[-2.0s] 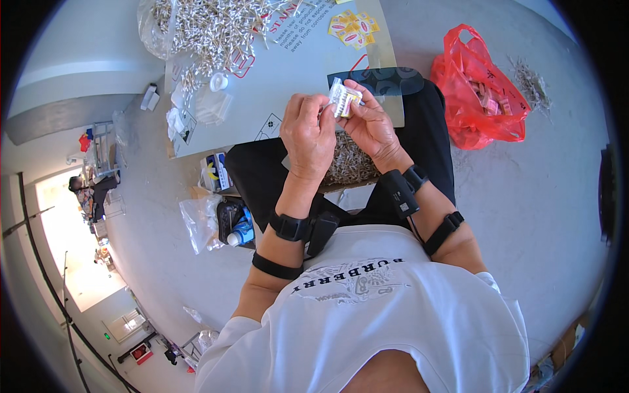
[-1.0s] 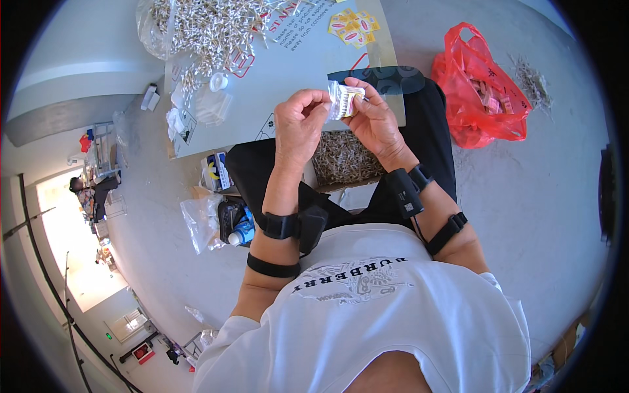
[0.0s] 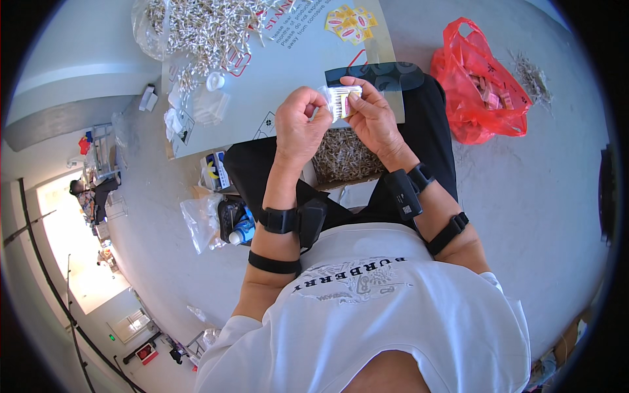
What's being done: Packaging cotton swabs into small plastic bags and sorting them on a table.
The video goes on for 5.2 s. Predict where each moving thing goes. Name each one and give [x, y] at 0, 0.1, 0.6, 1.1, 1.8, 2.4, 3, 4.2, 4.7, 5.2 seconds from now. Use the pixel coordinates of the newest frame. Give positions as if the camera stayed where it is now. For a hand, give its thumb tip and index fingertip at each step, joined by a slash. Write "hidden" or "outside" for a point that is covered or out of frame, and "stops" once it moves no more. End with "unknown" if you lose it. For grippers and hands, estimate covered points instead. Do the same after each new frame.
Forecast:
small plastic bag filled with cotton swabs: [341, 101] [342, 101] [346, 102] [349, 105] [346, 104] [362, 91] [366, 100] [351, 95] stops
single cotton swab: hidden hidden hidden hidden [336, 97] [318, 128] hidden hidden hidden hidden
single cotton swab: hidden hidden hidden hidden hidden hidden hidden [307, 83] [320, 85] [326, 90]
left hand: [325, 108]/[321, 107] [325, 107]/[321, 108] [331, 107]/[329, 97] [343, 108]/[342, 101] [338, 100]/[332, 98] [309, 117]/[307, 118] [249, 63]/[248, 61] [286, 75]/[285, 75] [300, 76]/[300, 77] [312, 85]/[309, 84]
right hand: [352, 92]/[344, 79] [354, 91]/[345, 80] [362, 91]/[349, 79] [357, 93]/[341, 83] [360, 92]/[344, 82] [376, 84]/[364, 72] [378, 88]/[367, 78] [369, 89]/[359, 79] stops

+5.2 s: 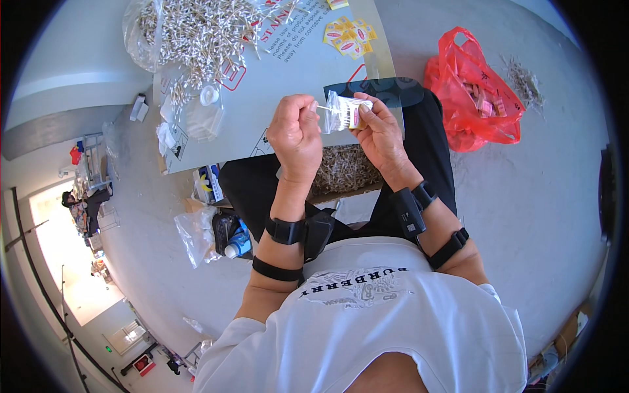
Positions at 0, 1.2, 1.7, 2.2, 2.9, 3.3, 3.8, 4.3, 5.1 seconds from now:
left hand: [312, 103]/[310, 103] [342, 117]/[337, 105] [348, 118]/[346, 110] [344, 121]/[341, 121] [339, 115]/[334, 110] [330, 109]/[327, 108] [333, 107]/[329, 107] [336, 115]/[333, 108] [344, 112]/[344, 108]
right hand: [364, 104]/[356, 94] [368, 102]/[358, 93] [370, 104]/[360, 95] [374, 114]/[374, 83] [353, 110]/[357, 109] [352, 109]/[353, 104] [362, 101]/[363, 100] [358, 113]/[353, 97] [359, 109]/[358, 107]

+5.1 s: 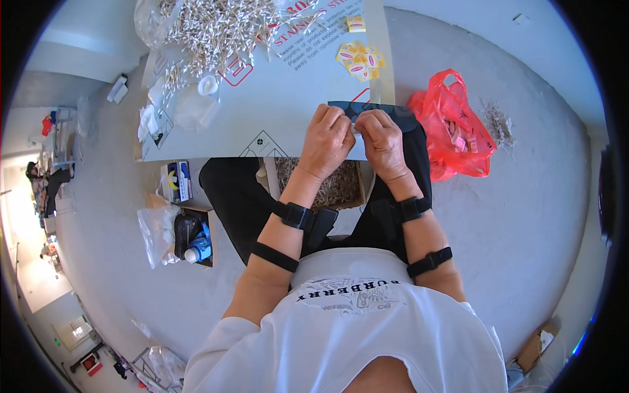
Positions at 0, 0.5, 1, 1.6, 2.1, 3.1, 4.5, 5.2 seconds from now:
small plastic bag filled with cotton swabs: [355, 128] [349, 128] [346, 130] [332, 131] [334, 145] [352, 156] [415, 126] hidden
left hand: [347, 128]/[349, 125] [347, 127]/[346, 119] [347, 135]/[347, 126] [336, 139]/[333, 127] [338, 154]/[336, 136] [346, 169]/[364, 165] [337, 153]/[328, 122] [254, 128]/[253, 129]
right hand: [362, 128]/[363, 126] [364, 125]/[367, 125] [355, 127]/[359, 127] [343, 143]/[342, 122] [347, 153]/[344, 134] [372, 140]/[354, 134] [422, 132]/[417, 121] [383, 147]/[376, 144]

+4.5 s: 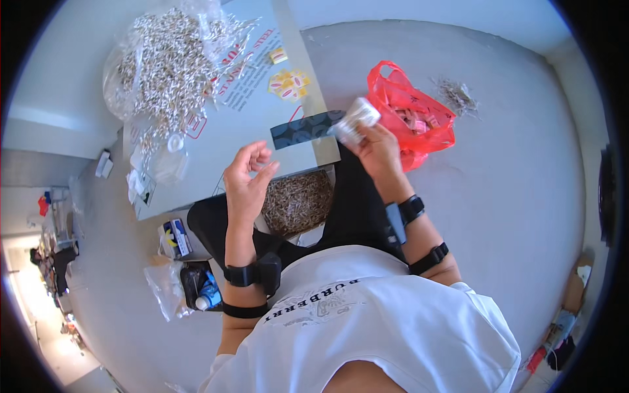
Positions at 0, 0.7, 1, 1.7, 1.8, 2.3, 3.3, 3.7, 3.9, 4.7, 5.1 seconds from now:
empty clear plastic bag: hidden hidden hidden hidden hidden [188, 157] [179, 156] [180, 139] [280, 139] [320, 137] [323, 137]
left hand: [283, 163]/[269, 139] [224, 165]/[223, 167] [175, 160]/[176, 160] [179, 141]/[180, 143] [187, 150]/[182, 153] [186, 160]/[186, 160] [177, 158]/[175, 162] [185, 149]/[184, 150] [272, 145]/[267, 148] [320, 145]/[319, 150] [328, 147]/[325, 150]
right hand: [363, 124]/[357, 116] [335, 150]/[330, 149] [322, 163]/[318, 164] [318, 170]/[313, 171] [318, 170]/[313, 171] [315, 172]/[310, 173] [312, 172]/[308, 172] [308, 163]/[304, 167] [295, 150]/[293, 153] [323, 142]/[323, 146] [331, 141]/[329, 144]

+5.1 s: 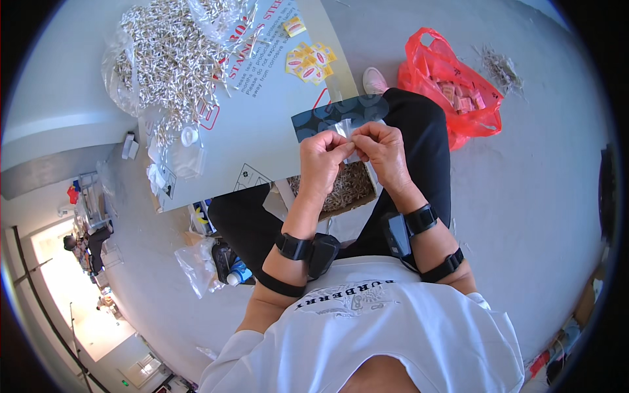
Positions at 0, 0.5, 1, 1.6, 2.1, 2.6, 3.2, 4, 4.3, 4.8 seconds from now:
empty clear plastic bag: [345, 133] [361, 133] [388, 107] [394, 97] [391, 99] [388, 107] [378, 103] [374, 110] [364, 109] [353, 104]
left hand: [351, 143]/[348, 148] [354, 138]/[351, 139] [374, 104]/[375, 99] [379, 89]/[381, 85] [378, 89]/[383, 85] [367, 91]/[371, 91] [350, 94]/[352, 92] [347, 101]/[342, 95] [264, 97]/[261, 95] [231, 81]/[225, 87]
right hand: [355, 136]/[353, 140] [363, 144]/[366, 144] [404, 113]/[403, 120] [392, 102]/[388, 106] [395, 103]/[390, 105] [383, 112]/[381, 116] [363, 125]/[368, 129] [360, 135]/[369, 141] [358, 148]/[366, 151] [296, 122]/[300, 119]

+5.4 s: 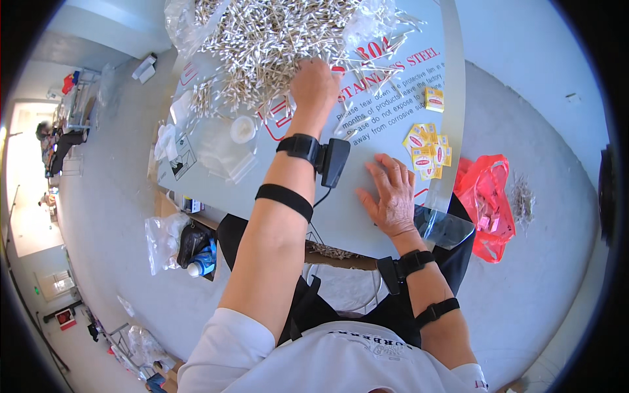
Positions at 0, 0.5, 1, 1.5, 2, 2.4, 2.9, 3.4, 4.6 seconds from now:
small bunch of cotton swabs: [346, 120] [346, 120] [350, 132] [347, 142] [347, 142] [350, 140] [364, 152] [366, 139] [366, 139]
left hand: [340, 75]/[319, 67] [319, 109]/[318, 104] [335, 135]/[333, 127] [319, 103]/[311, 97] [297, 103]/[292, 100] [334, 132]/[330, 120] [343, 129]/[344, 112] [330, 110]/[333, 107] [368, 86]/[356, 83]

